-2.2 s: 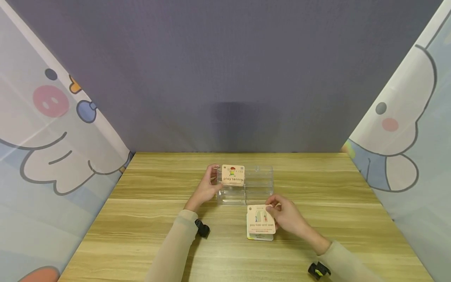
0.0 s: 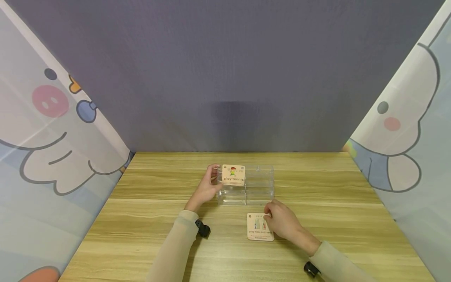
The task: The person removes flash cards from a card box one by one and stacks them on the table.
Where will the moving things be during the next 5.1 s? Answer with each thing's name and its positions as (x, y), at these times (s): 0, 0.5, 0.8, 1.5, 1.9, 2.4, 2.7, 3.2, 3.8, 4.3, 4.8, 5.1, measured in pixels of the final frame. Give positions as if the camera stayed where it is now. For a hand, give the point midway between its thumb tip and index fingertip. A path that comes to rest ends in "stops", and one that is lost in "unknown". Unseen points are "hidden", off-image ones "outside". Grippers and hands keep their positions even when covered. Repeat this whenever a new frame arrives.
right hand: (266, 221) (267, 218) (267, 213) (260, 196) (256, 186) (252, 178) (249, 173) (245, 168) (242, 167) (241, 169) (239, 172) (237, 174)

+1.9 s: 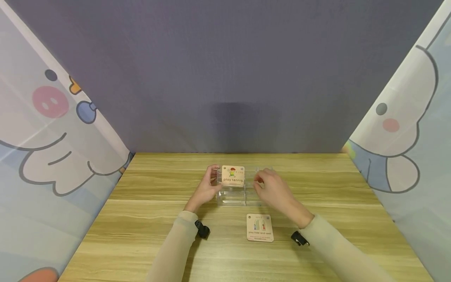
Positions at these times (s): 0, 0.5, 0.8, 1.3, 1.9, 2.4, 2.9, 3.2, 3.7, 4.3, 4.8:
right hand: (255, 187) (251, 179) (248, 174) (245, 169) (242, 168) (240, 170) (239, 173) (237, 175) (236, 172) (238, 166) (240, 166)

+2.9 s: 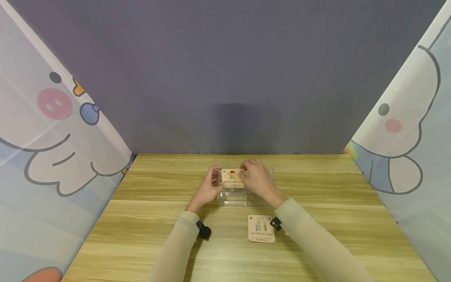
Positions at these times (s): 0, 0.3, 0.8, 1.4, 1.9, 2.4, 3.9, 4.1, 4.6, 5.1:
"play tennis" flash card: (233, 178) (232, 179) (232, 176) (235, 172) (236, 174) (237, 175) (247, 182) (249, 184) (255, 189) (258, 195)
right hand: (240, 174) (238, 176) (237, 173) (239, 167) (241, 167) (244, 167) (255, 173) (257, 175) (264, 181) (267, 188)

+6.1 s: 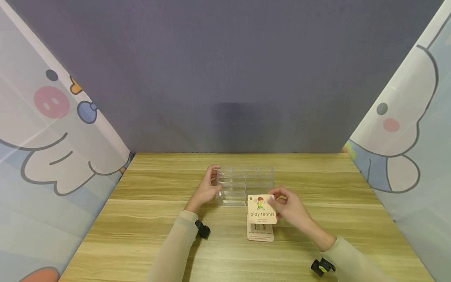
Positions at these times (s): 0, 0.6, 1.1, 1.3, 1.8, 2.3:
"play tennis" flash card: (262, 209) (262, 216) (260, 222) (260, 223) stops
right hand: (269, 202) (268, 209) (266, 216) (266, 217) (267, 219) (267, 222)

